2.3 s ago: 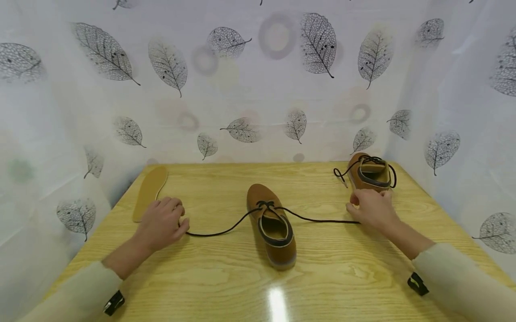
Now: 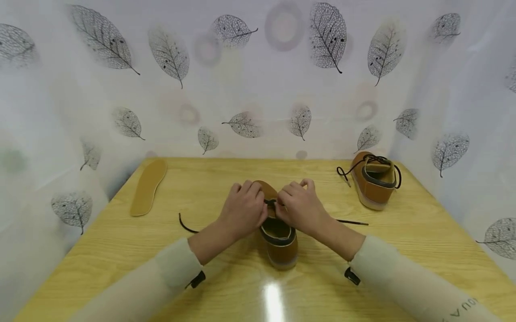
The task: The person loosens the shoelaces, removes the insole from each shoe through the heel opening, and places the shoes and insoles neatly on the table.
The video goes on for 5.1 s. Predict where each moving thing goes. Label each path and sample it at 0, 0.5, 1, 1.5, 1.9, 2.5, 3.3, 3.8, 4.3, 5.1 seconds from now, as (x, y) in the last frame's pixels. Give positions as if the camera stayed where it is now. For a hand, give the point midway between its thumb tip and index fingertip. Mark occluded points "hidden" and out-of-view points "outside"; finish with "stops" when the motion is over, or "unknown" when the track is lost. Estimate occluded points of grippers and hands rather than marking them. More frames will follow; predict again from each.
brown leather shoe with black laces: (276, 225) (274, 225) (274, 225) (278, 228) (278, 227) (278, 229) (277, 234) (269, 232) (268, 231) (264, 233)
left hand: (260, 203) (250, 206) (247, 204) (274, 212) (271, 196) (263, 201) (285, 234) (282, 232) (275, 235) (281, 235)
right hand: (280, 204) (288, 203) (293, 200) (285, 204) (287, 204) (287, 209) (285, 212) (292, 219) (303, 232) (297, 248)

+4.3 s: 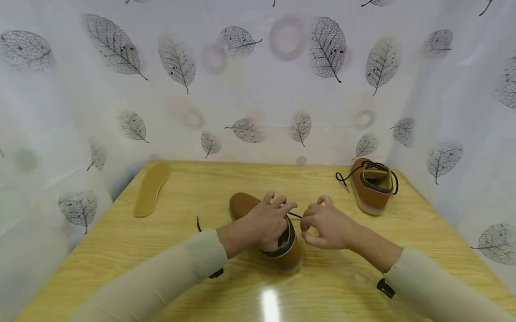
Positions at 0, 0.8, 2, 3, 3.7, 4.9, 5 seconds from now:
tan insole: hidden hidden hidden (283, 231) (282, 227) (233, 158) (224, 165)
left hand: (276, 237) (281, 237) (282, 236) (278, 228) (279, 219) (239, 152) (229, 156)
right hand: (303, 233) (298, 249) (298, 251) (291, 230) stops

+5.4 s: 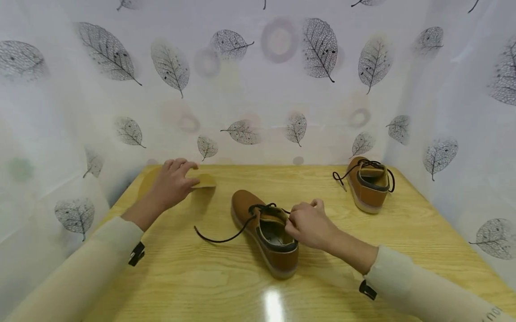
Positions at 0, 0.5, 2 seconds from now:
left hand: (196, 187) (181, 211) unknown

